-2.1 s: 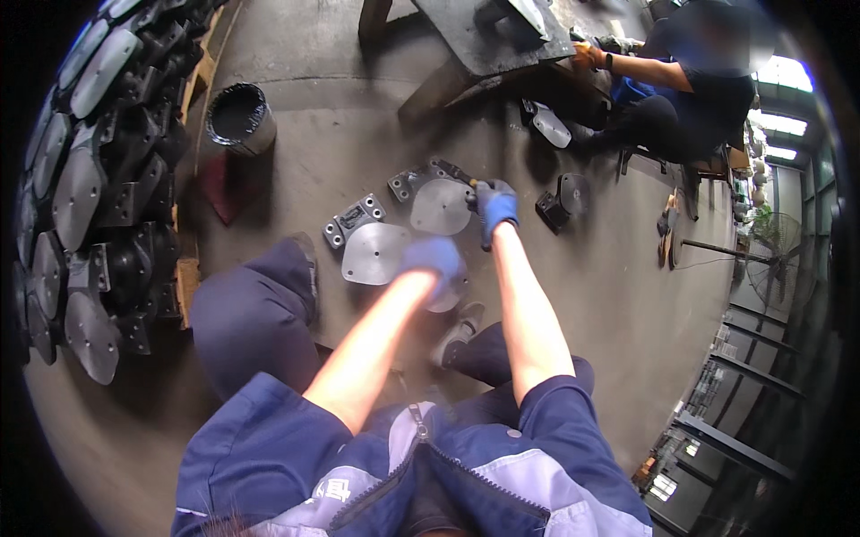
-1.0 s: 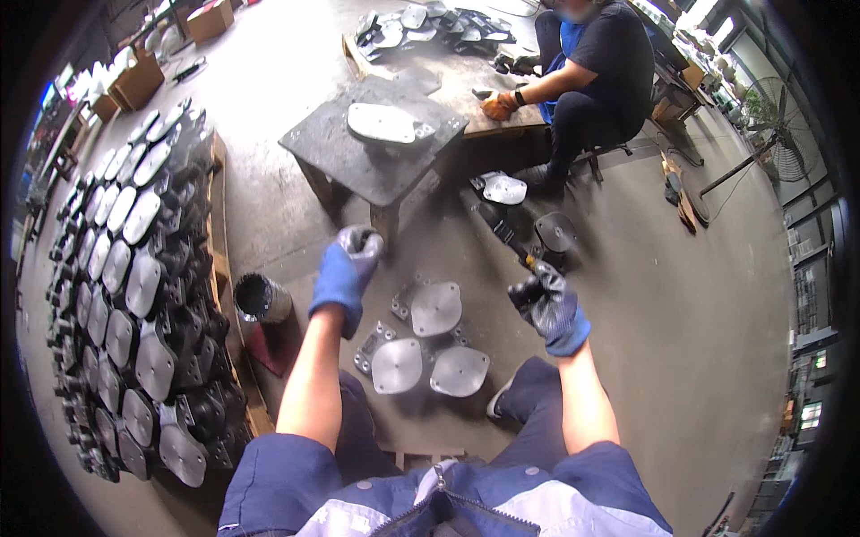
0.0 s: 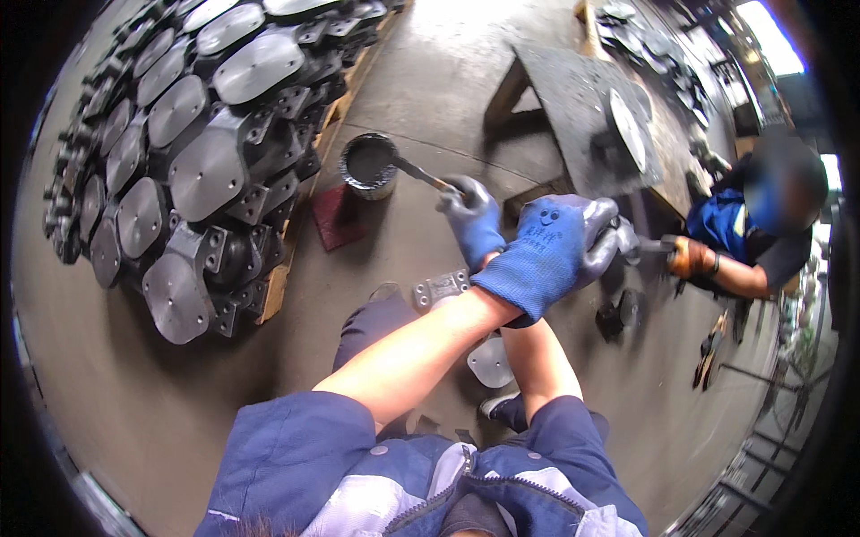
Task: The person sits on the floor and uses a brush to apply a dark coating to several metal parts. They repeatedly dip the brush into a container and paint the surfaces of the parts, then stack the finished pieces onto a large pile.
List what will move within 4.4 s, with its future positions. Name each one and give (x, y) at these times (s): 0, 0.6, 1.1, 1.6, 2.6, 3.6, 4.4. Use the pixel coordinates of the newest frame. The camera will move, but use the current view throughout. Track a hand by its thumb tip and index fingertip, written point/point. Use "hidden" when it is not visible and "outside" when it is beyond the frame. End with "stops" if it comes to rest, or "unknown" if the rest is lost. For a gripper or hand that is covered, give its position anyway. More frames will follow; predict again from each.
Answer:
black paintbrush with yellow band: (421, 175) (397, 162) (401, 182) (576, 283) (613, 347) (585, 311) (577, 315)
metal bracket with oval plate: hidden hidden (609, 296) (609, 296) (574, 317) stops
left hand: (613, 237)/(614, 211) (596, 156)/(589, 139) (589, 163)/(585, 148) (611, 167)/(611, 152) (555, 334)/(551, 330) (547, 367)/(543, 375) (551, 366)/(547, 373)
right hand: (444, 193)/(444, 186) (408, 166)/(408, 164) (411, 190)/(409, 194) (582, 326)/(581, 311) (619, 374)/(617, 364) (590, 321)/(591, 318) (582, 326)/(583, 323)

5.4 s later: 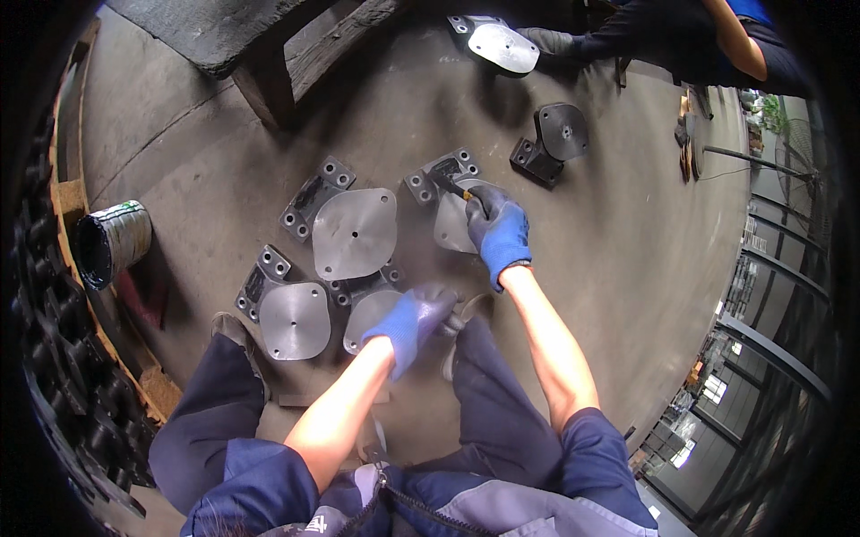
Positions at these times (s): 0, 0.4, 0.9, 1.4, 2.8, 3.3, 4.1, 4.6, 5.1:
black paintbrush with yellow band: (456, 189) (463, 183) (475, 178) (477, 179) (500, 177) (586, 265) (585, 261) (596, 254) (326, 268)
metal bracket with oval plate: (454, 212) (454, 212) (454, 212) (454, 212) (458, 205) (448, 164) stops
metal bracket with oval plate: (558, 136) (558, 136) (558, 136) (558, 136) (558, 136) (558, 136) (526, 181) (487, 228) (484, 278)
left hand: (458, 293)/(464, 301) (454, 294)/(461, 299) (453, 296)/(461, 300) (460, 297)/(467, 302) (461, 231)/(473, 233) (534, 141)/(520, 118) (516, 155)/(512, 163) (462, 238)/(463, 237) (384, 412)/(371, 386)
right hand: (471, 198)/(474, 187) (476, 197)/(478, 185) (488, 195)/(489, 184) (488, 194)/(491, 185) (517, 201)/(520, 184) (594, 303)/(585, 287) (589, 299)/(581, 284) (599, 295)/(593, 281) (503, 326)/(451, 259)

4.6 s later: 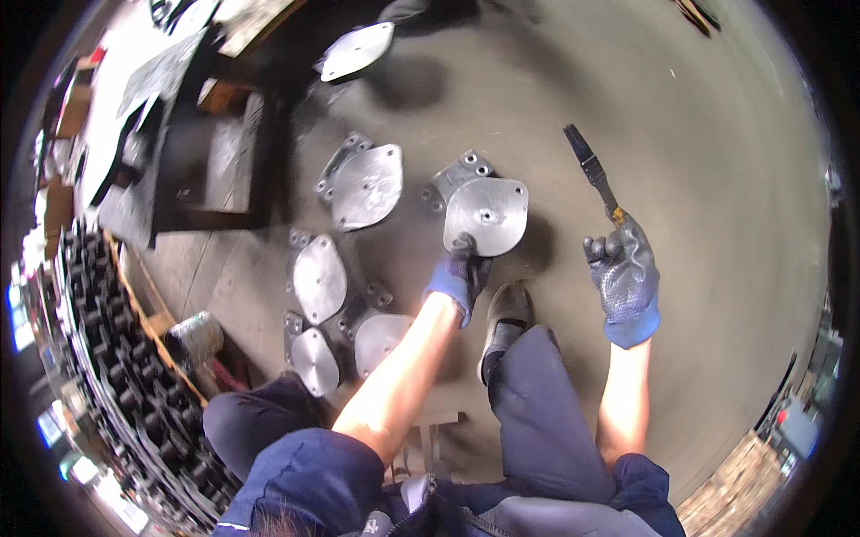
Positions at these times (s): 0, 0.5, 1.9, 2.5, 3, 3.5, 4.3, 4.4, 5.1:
black paintbrush with yellow band: (597, 176) (151, 319) (205, 337) (268, 253) (507, 221) (483, 212) (496, 197) (492, 201) (491, 201)
metal bracket with oval plate: (481, 212) (440, 274) (440, 274) (440, 274) (480, 249) (496, 234) stops
left hand: (462, 235)/(472, 232) (298, 421)/(301, 400) (373, 447)/(381, 422) (434, 342)/(430, 324) (472, 282)/(461, 245) (499, 275)/(486, 251) (487, 292)/(472, 272) (487, 291)/(472, 272) (497, 284)/(494, 274)
right hand: (630, 230)/(615, 214) (157, 329)/(159, 303) (207, 324)/(214, 334) (332, 280)/(317, 255) (553, 244)/(542, 227) (511, 220)/(504, 204) (515, 213)/(511, 197) (515, 217)/(510, 202) (508, 217)/(508, 207)

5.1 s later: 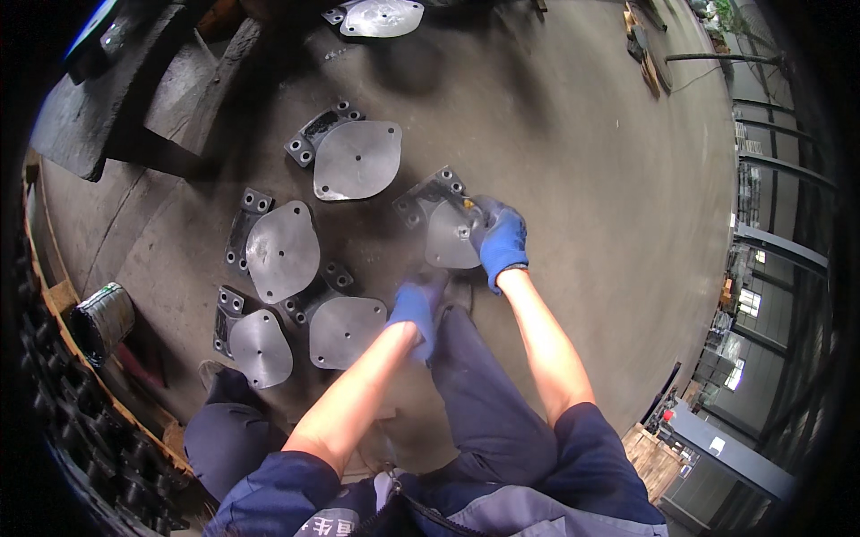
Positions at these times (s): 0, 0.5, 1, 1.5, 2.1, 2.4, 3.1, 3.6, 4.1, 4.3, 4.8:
black paintbrush with yellow band: (457, 199) (501, 209) (522, 221) (528, 226) (521, 169) (460, 145) (463, 142) (468, 136) (474, 133) (471, 131) (462, 135)
metal bracket with oval plate: (450, 228) (445, 238) (422, 246) stops
shiny metal bracket with oval plate: (379, 17) (379, 17) (379, 17) (369, 22) (466, 164) stops
left hand: (442, 273)/(433, 264) (429, 271)/(428, 264) (411, 86)/(409, 89) (367, 32)/(367, 29) (496, 222)/(498, 219) (428, 312)/(421, 303) (412, 322)/(420, 320) (411, 320)/(420, 318) (415, 320)/(424, 317) stops
right hand: (472, 215)/(471, 206) (518, 226)/(516, 216) (554, 258)/(542, 244) (557, 258)/(542, 247) (550, 204)/(545, 189) (484, 161)/(479, 150) (487, 151)/(482, 143) (488, 143)/(488, 141) (489, 139)/(486, 135) (489, 143)/(487, 138) (478, 144)/(479, 138)

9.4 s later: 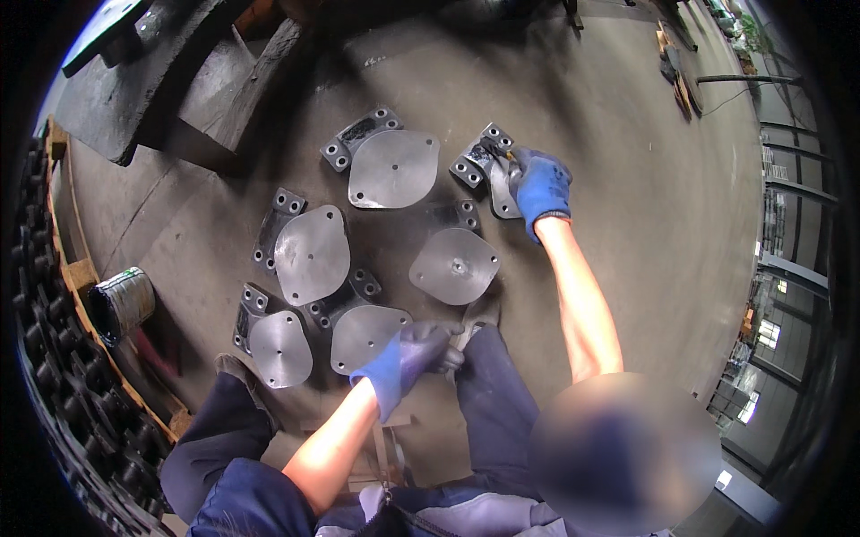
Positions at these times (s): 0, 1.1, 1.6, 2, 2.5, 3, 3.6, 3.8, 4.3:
black paintbrush with yellow band: (501, 152) (498, 169) hidden (95, 328) (92, 343) stops
left hand: (449, 329)/(459, 329) (426, 399)/(427, 376) unknown
right hand: (515, 164)/(512, 153) (552, 165)/(539, 151) (110, 305)/(110, 306) (156, 279)/(157, 266) (165, 257)/(172, 237) (529, 283)/(529, 276) (497, 295)/(506, 282) (487, 305)/(500, 304) (463, 304)/(479, 303)

